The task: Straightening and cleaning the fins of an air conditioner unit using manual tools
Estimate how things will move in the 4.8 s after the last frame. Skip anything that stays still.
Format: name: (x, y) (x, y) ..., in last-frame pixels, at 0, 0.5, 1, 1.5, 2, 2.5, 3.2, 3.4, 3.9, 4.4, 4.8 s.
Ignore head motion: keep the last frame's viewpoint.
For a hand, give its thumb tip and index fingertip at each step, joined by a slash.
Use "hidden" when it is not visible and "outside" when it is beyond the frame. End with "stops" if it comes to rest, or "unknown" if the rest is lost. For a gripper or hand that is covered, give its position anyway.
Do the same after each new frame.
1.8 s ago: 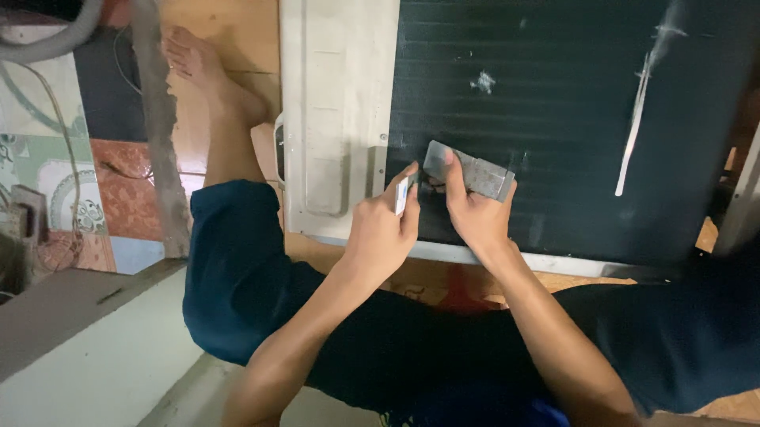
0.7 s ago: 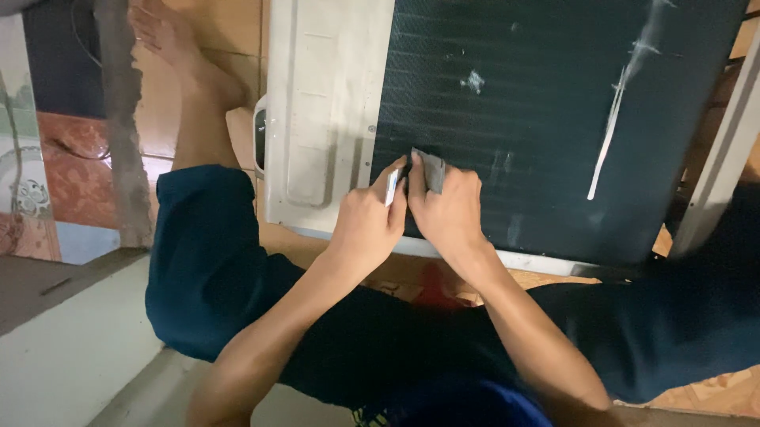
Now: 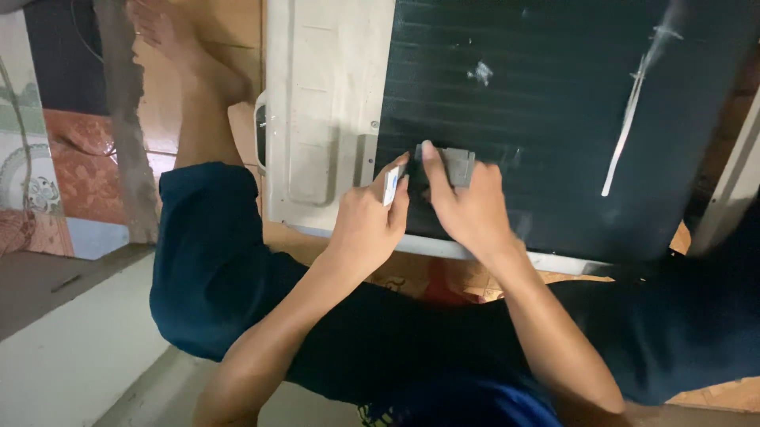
flat gray metal plate: (449, 165) (443, 168) (456, 171) (453, 202) (450, 204) (451, 205) (450, 187) stops
right hand: (422, 143)/(423, 188) (430, 154)/(416, 141) (439, 162)/(423, 150) (439, 189)/(432, 168) (440, 190)/(435, 169) (440, 190)/(435, 169) (435, 180)/(422, 168) (433, 175)/(418, 163) (440, 175)/(424, 160) (433, 176)/(418, 164) (430, 185)/(422, 164)

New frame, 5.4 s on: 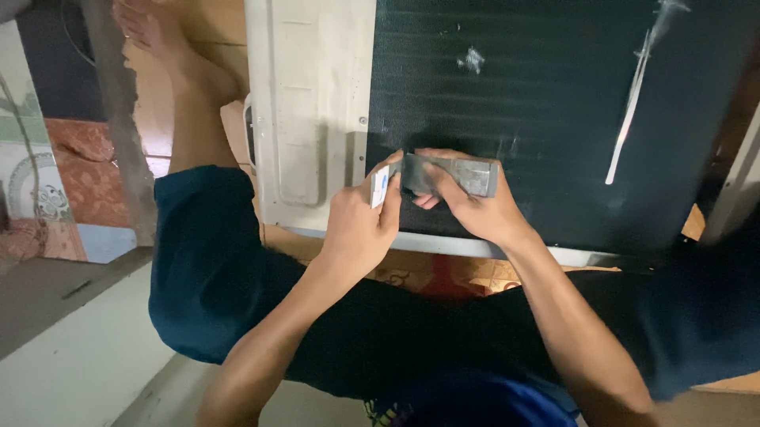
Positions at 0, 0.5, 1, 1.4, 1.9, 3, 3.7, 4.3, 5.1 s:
small scraper with white and blue handle: (382, 184) (383, 185) (389, 192) (387, 193) (385, 193) (391, 175) (391, 176) (381, 162) (401, 166)
flat gray metal plate: (450, 176) (467, 172) (470, 170) (453, 177) (436, 185) (458, 166) (459, 166) (574, 177) (492, 171)
left hand: (393, 177)/(405, 150) (392, 178)/(403, 150) (396, 188)/(404, 162) (395, 187)/(405, 162) (395, 187)/(405, 160) (394, 169)/(402, 143) (396, 170)/(402, 142) (395, 167)/(401, 134) (407, 164)/(414, 139)
right hand: (430, 169)/(415, 161) (449, 163)/(430, 146) (448, 162)/(431, 148) (434, 168)/(419, 154) (418, 173)/(406, 169) (445, 154)/(426, 147) (438, 157)/(426, 146) (525, 197)/(547, 137) (453, 181)/(473, 142)

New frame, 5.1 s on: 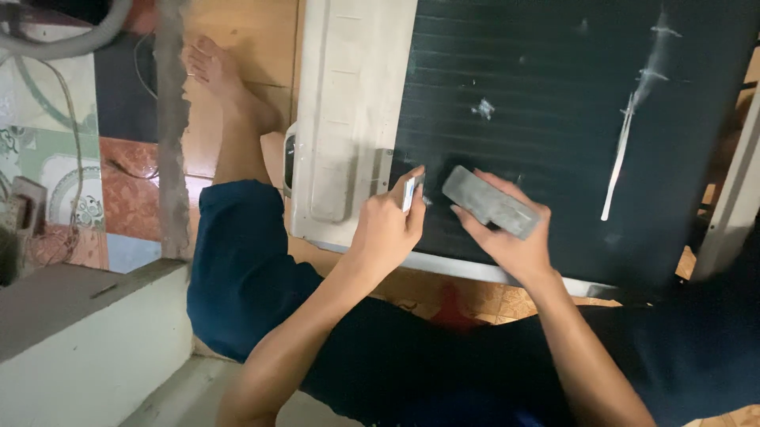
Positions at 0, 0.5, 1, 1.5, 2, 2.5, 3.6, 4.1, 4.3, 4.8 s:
flat gray metal plate: (492, 202) (469, 177) (466, 176) (443, 171) (444, 172) (442, 173) (438, 179) (439, 190) (437, 190) (445, 184)
right hand: (456, 209)/(475, 175) (443, 185)/(456, 149) (444, 186)/(454, 148) (436, 189)/(433, 153) (429, 192)/(432, 153) (433, 196)/(433, 153) (430, 207)/(428, 155) (434, 236)/(421, 165) (421, 236)/(422, 170) (442, 189)/(430, 168)

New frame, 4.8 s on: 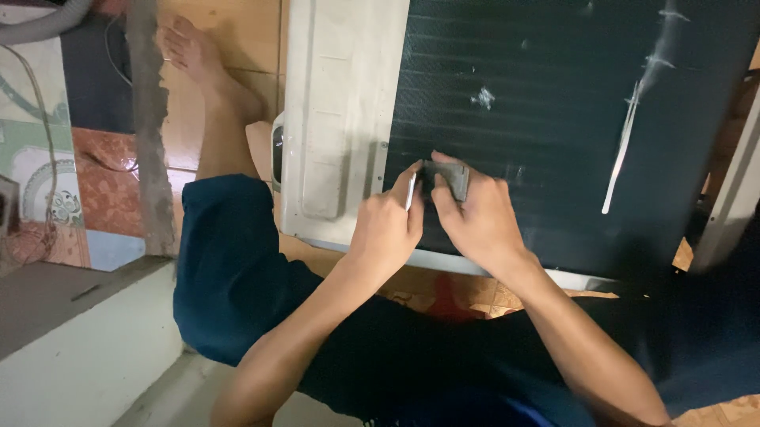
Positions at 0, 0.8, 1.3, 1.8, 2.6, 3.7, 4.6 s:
flat gray metal plate: (448, 178) (493, 189) (466, 184) (443, 179) (454, 188) (451, 198) (458, 191)
right hand: (445, 183)/(431, 162) (484, 195)/(474, 168) (463, 189)/(455, 164) (432, 178)/(422, 168) (454, 184)/(437, 169) (449, 197)/(442, 176) (434, 191)/(420, 179)

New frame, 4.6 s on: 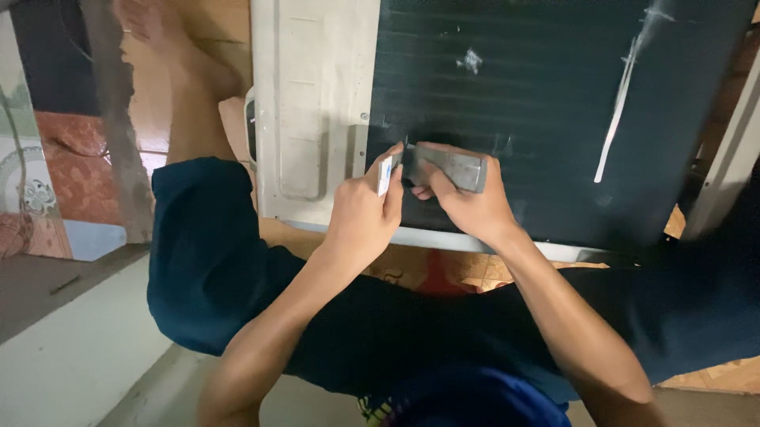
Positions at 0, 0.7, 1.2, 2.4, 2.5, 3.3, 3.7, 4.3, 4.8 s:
flat gray metal plate: (448, 168) (477, 162) (451, 177) (425, 180) (426, 180) (496, 168) (474, 172) (452, 168) (428, 164)
right hand: (422, 170)/(408, 157) (454, 156)/(443, 137) (430, 173)/(420, 153) (411, 174)/(397, 163) (414, 174)/(396, 163) (471, 158)/(465, 139) (444, 175)/(445, 140) (426, 177)/(430, 133) (416, 180)/(415, 138)

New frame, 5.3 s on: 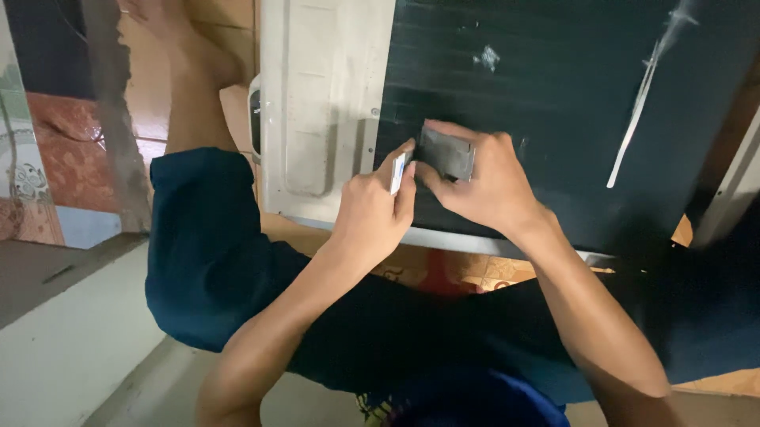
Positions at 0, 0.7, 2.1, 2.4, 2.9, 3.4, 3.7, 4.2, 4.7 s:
flat gray metal plate: (446, 153) (456, 157) (458, 167) (466, 174) (460, 180) (459, 179) (461, 180) (460, 182) (459, 189)
right hand: (434, 168)/(428, 130) (441, 154)/(419, 138) (440, 162)/(420, 140) (449, 164)/(433, 142) (446, 170)/(431, 149) (447, 171)/(432, 151) (448, 171)/(436, 153) (448, 170)/(437, 157) (447, 175)/(436, 165)

